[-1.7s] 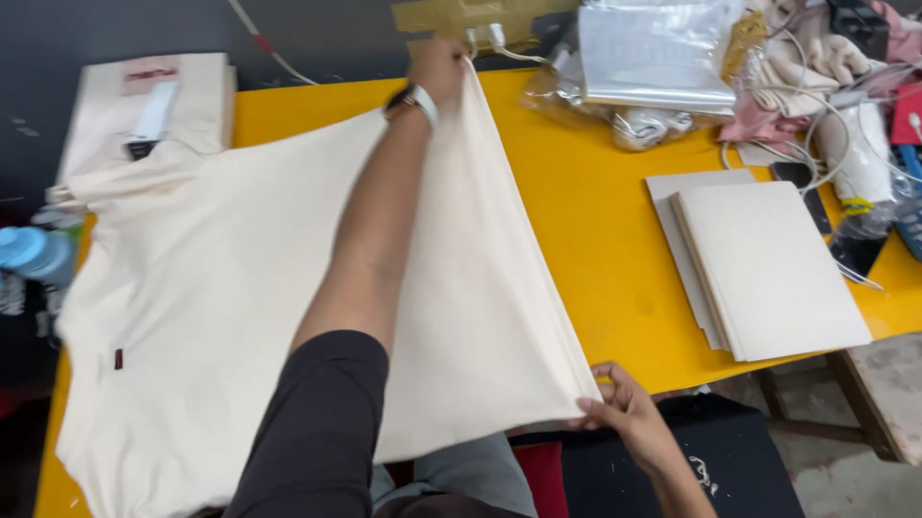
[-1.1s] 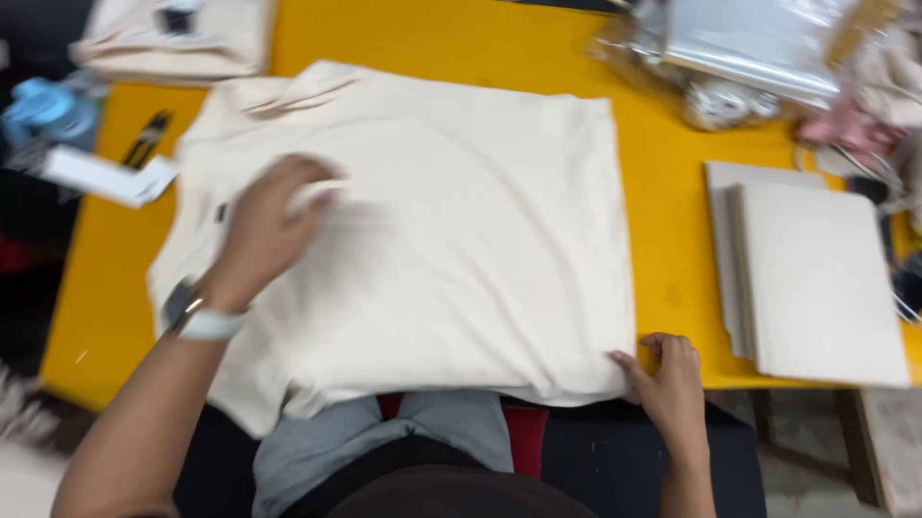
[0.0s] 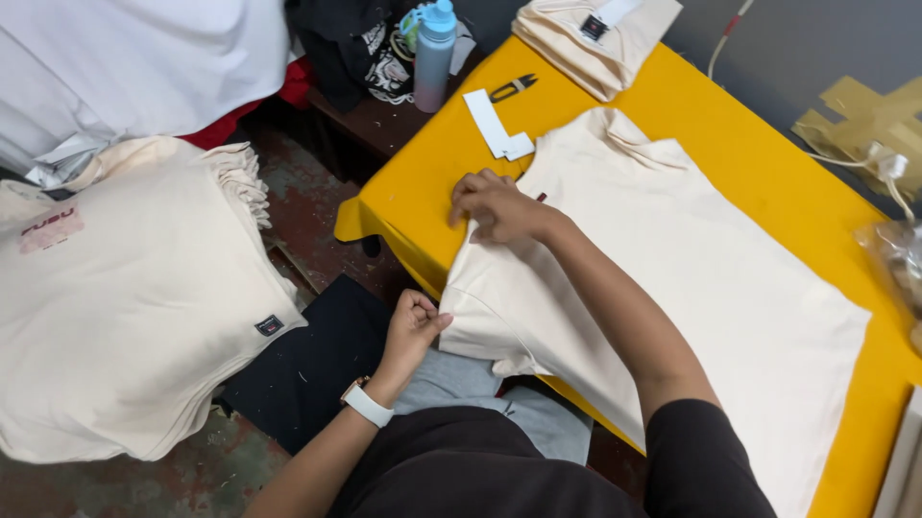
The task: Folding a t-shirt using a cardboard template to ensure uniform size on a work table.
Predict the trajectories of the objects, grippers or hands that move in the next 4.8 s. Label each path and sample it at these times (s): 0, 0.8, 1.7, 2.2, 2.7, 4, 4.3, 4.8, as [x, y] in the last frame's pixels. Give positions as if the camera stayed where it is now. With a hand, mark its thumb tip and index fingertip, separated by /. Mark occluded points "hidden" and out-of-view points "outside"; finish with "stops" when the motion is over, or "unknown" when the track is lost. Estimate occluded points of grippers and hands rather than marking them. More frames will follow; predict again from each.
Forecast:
cream t-shirt: [670, 295] [634, 288] [613, 290] [619, 279] [600, 309] [614, 289] [624, 295] [616, 284]
black thread snips: [511, 88] [511, 88] [511, 88] [511, 88] [511, 88] [719, 166] [824, 249] [798, 193]
left hand: [446, 313]/[428, 305] [442, 281]/[423, 269] [532, 137]/[522, 126] [529, 123]/[521, 116] [618, 136]/[623, 117] [685, 164]/[681, 160] [796, 255]/[812, 249] [764, 208]/[781, 200]
right hand: [472, 231]/[457, 215] [762, 385]/[782, 370] [645, 141]/[648, 129] [778, 206]/[784, 207] [863, 344]/[872, 353] [829, 266]/[829, 272] [833, 269]/[832, 272] [838, 268]/[833, 271]

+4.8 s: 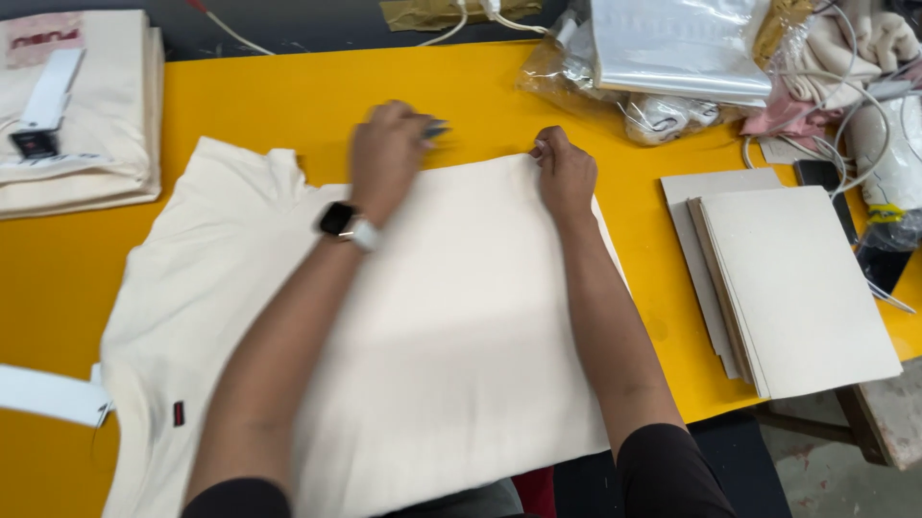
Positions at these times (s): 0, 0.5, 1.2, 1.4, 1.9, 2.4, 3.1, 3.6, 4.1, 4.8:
cream t-shirt: [382, 338] [386, 338] [385, 336] [400, 320] [411, 316] [406, 311] [390, 285] stops
black thread snips: [429, 129] [494, 154] [270, 128] outside hidden hidden hidden hidden outside [81, 226]
left hand: [433, 149]/[438, 130] [490, 162]/[497, 147] [277, 157]/[285, 130] outside [168, 248]/[150, 258] [169, 273]/[141, 280] [172, 355]/[155, 309] [138, 311]/[125, 305] outside [93, 494]/[91, 499]
right hand: [541, 138]/[541, 143] [543, 135]/[544, 140] [544, 136]/[543, 140] [529, 136]/[536, 134] [587, 313]/[594, 276] [265, 136]/[261, 116] [163, 300]/[136, 283] [161, 339]/[110, 301] [180, 337]/[140, 281] [169, 278]/[152, 264]

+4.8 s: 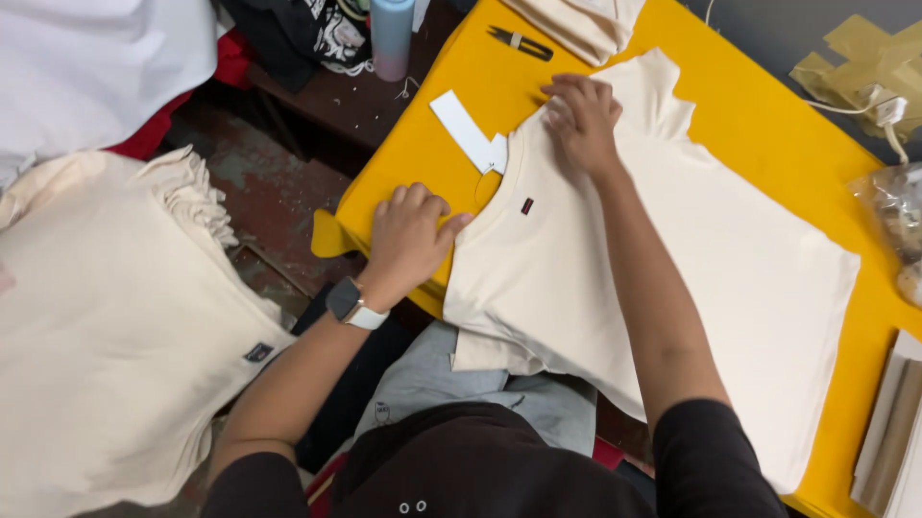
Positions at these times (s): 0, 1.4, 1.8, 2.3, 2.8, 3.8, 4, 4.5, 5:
cream t-shirt: [655, 273] [658, 267] [661, 284] [678, 287] stops
grey cardboard template sheet: [912, 446] [912, 446] [912, 446] [912, 446] [912, 446] outside [900, 336] [617, 287] [555, 235]
left hand: [467, 211]/[448, 213] [448, 320]/[434, 303] [437, 312]/[430, 299] [484, 260]/[492, 229] [522, 110]/[511, 95] [523, 89]/[529, 59] [508, 113]/[515, 111] [535, 272]/[544, 234] [469, 241]/[471, 219]
right hand: [550, 115]/[545, 98] [457, 244]/[444, 237] [466, 258]/[464, 225] [778, 404]/[806, 390] [787, 406]/[811, 393] outside [879, 432]/[878, 426] [663, 246]/[677, 199] [586, 192]/[593, 171]

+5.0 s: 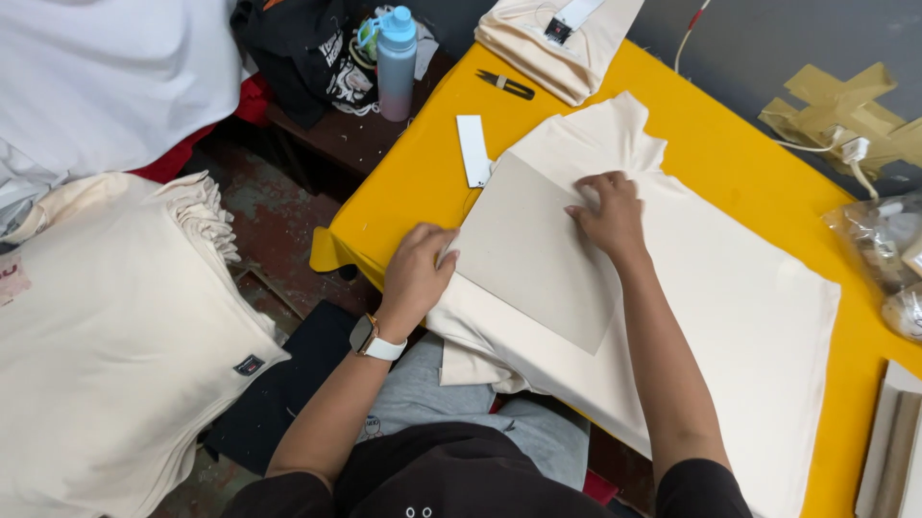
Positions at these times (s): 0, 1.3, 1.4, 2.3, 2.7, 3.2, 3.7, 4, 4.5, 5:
cream t-shirt: [641, 295] [641, 295] [648, 309] [664, 282] [658, 284] [656, 285] [642, 269] [652, 271] [665, 273] [644, 269]
grey cardboard template sheet: [536, 252] [580, 230] stops
left hand: [453, 253]/[457, 234] [437, 383]/[439, 346] [456, 370]/[458, 321] [560, 220]/[532, 229] [545, 214]/[522, 204] [549, 205]/[515, 194] [537, 208]/[509, 205] [539, 207]/[513, 204] [563, 198]/[559, 197] [549, 208]/[553, 195]
right hand: [567, 216]/[574, 196] [511, 304]/[504, 252] [512, 302]/[505, 251] [547, 278]/[546, 245] [611, 360]/[598, 323] [770, 497]/[761, 478] [805, 407]/[825, 409] [646, 317]/[649, 298] [598, 239]/[584, 217] [636, 143]/[638, 140]

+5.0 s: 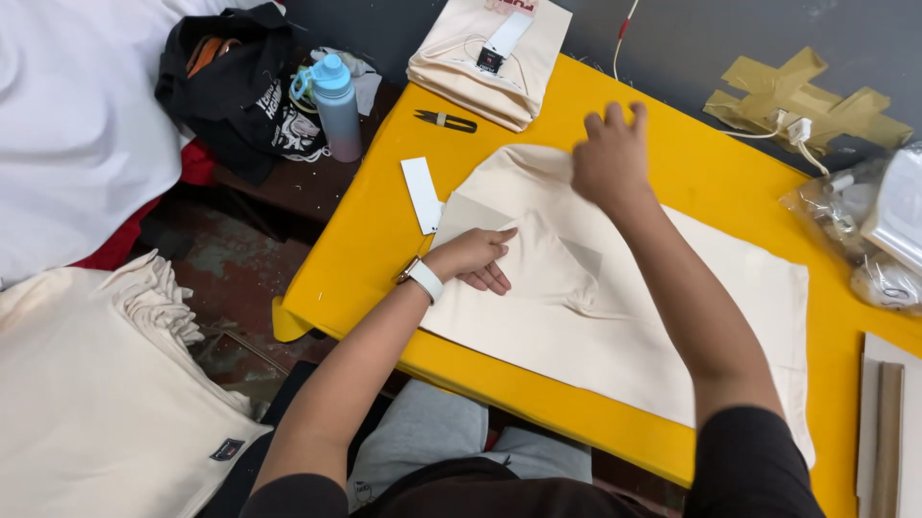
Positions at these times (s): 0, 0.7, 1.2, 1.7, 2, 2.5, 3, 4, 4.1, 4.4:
cream t-shirt: [612, 295] [611, 337] [636, 346] [595, 320] [591, 320] [645, 345] [615, 336] [633, 335] [637, 336] [631, 343]
left hand: [508, 247]/[511, 229] [463, 185]/[461, 192] [537, 285]/[523, 236] [536, 286]/[519, 235] [540, 288]/[522, 236] [528, 276]/[517, 237] [508, 244]/[508, 243] [476, 189]/[471, 194] [465, 182]/[463, 192] [428, 223]/[411, 228]
right hand: [583, 168]/[586, 164] [474, 374]/[492, 368] [574, 400]/[560, 386] [864, 369]/[872, 374] [839, 405]/[834, 387] [621, 376]/[605, 370] [574, 277]/[574, 248] [499, 280]/[495, 252] stops

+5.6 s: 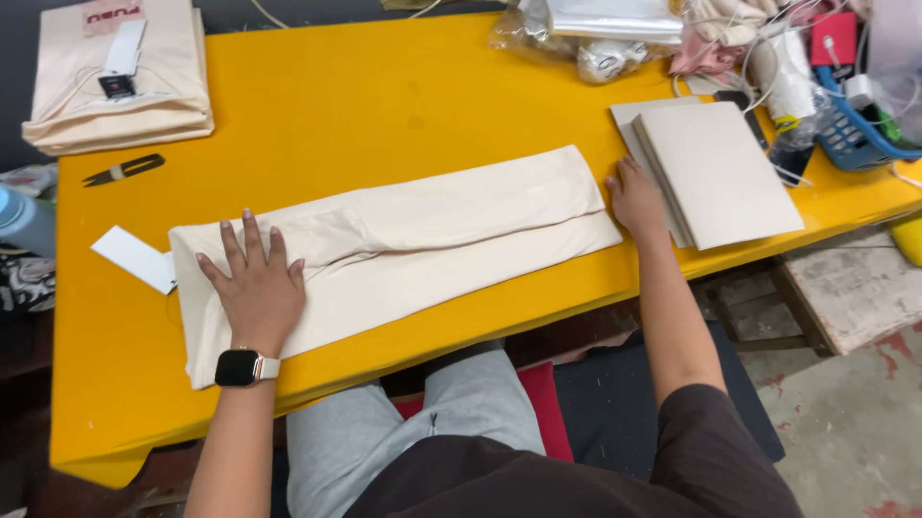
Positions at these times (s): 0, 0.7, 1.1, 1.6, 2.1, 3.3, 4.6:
cream t-shirt: [403, 252] [403, 252] [403, 252] [403, 252] [378, 257] [335, 268] [383, 247]
left hand: [304, 260]/[277, 232] [315, 269]/[304, 236] [311, 266]/[301, 232] [315, 269]/[306, 233] [310, 268]/[292, 234] [326, 243]/[321, 232] [449, 286]/[419, 246]
right hand: [596, 177]/[607, 159] [709, 320]/[683, 301] [394, 213]/[384, 204] [668, 298]/[703, 315] [566, 204]/[582, 185] [481, 222]/[477, 205] [404, 161]/[408, 152]

